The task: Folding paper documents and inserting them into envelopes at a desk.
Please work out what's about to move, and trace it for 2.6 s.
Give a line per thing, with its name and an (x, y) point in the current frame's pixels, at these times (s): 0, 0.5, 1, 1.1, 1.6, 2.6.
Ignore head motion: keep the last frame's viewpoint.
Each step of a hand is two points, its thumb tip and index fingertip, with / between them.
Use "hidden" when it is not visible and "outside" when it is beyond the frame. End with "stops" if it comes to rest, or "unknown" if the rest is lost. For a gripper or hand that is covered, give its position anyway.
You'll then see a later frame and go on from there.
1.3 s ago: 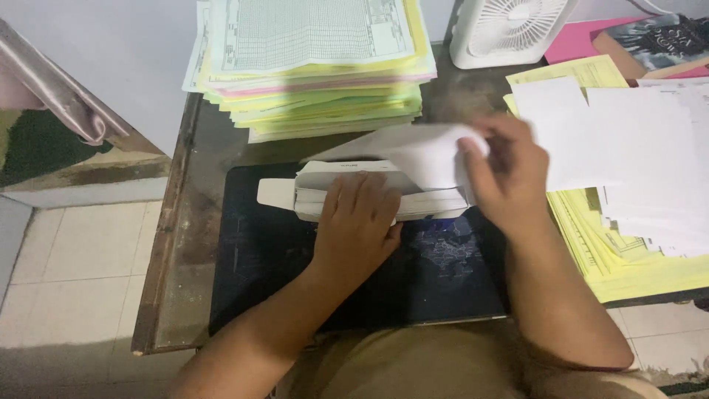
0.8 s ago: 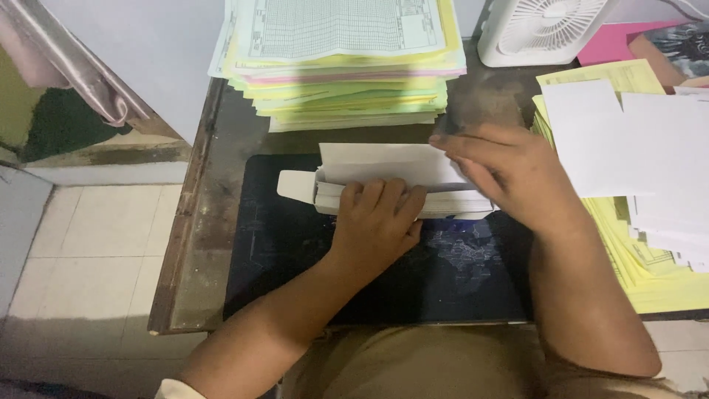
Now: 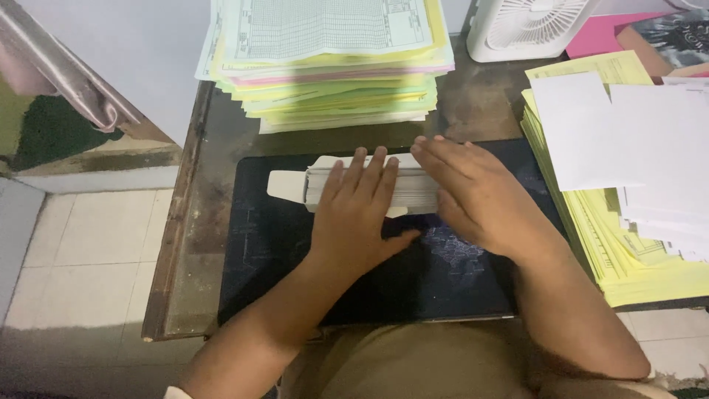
white and blue envelope box: (382, 188) (285, 199) (167, 204) (172, 206) (177, 209) (174, 214)
folded white paper sheet: (577, 131) (577, 131) (577, 131) (577, 131) (570, 128) (400, 110)
left hand: (415, 234)/(396, 163) (304, 208)/(287, 184) (181, 200)/(160, 168) (184, 200)/(163, 165) (240, 170)/(190, 129) (386, 173)/(378, 139)
right hand: (436, 187)/(417, 156) (507, 137)/(481, 113) (473, 150)/(463, 123) (475, 154)/(466, 130) (533, 176)/(553, 129) (442, 155)/(440, 125)

